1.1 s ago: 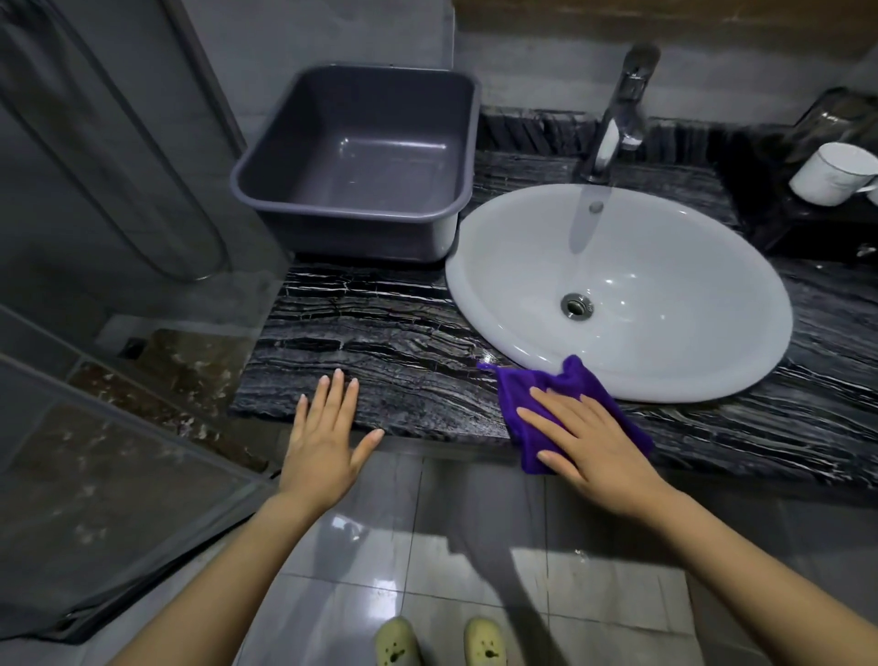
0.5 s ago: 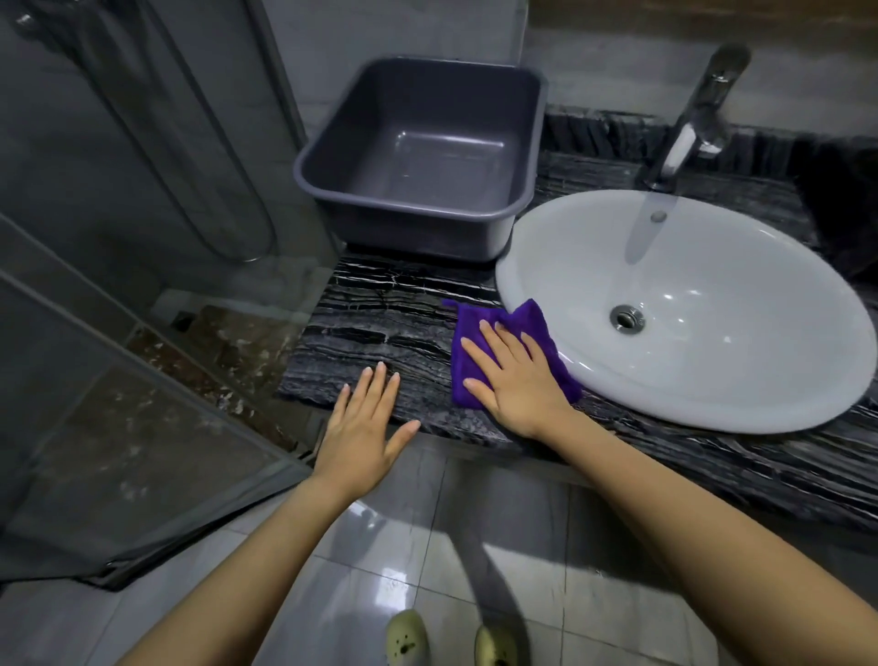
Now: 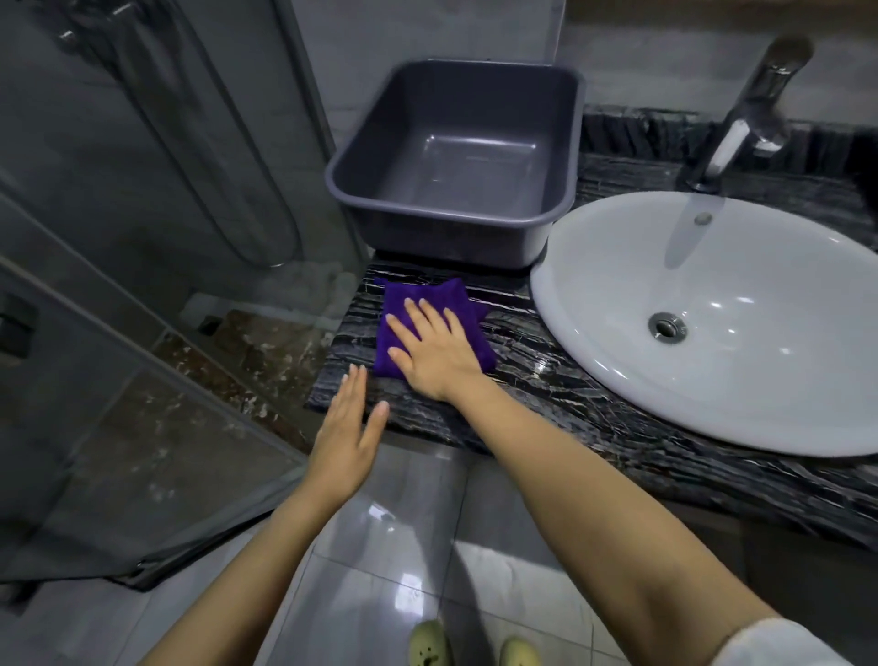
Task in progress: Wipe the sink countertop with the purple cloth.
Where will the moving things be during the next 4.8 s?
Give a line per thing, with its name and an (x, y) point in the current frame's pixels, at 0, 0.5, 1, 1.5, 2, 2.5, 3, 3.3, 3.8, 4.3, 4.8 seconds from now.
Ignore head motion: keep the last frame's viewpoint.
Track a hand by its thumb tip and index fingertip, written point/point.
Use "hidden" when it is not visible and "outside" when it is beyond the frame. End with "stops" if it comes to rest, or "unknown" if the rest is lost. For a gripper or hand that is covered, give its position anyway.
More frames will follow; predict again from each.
purple cloth: (432, 330) (403, 391) (405, 392) (541, 418) (528, 404) (475, 311) (572, 416) (583, 414) (396, 395) (398, 415) (659, 381)
left hand: (384, 403)/(363, 363) (363, 405)/(354, 371) (378, 394)/(359, 353) (488, 405)/(478, 382) (410, 382)/(395, 340) (409, 386)/(391, 342) (408, 386)/(392, 343) (408, 385)/(392, 343) (360, 366)/(360, 332) (380, 394)/(389, 360) (608, 360)/(611, 337)
right hand: (391, 347)/(391, 313) (423, 381)/(413, 344) (445, 388)/(447, 351) (589, 382)/(589, 406) (526, 429)/(501, 391) (466, 326)/(448, 293) (562, 447)/(549, 402) (550, 412)/(570, 379) (357, 407)/(368, 363) (434, 415)/(450, 393) (726, 401)/(737, 383)

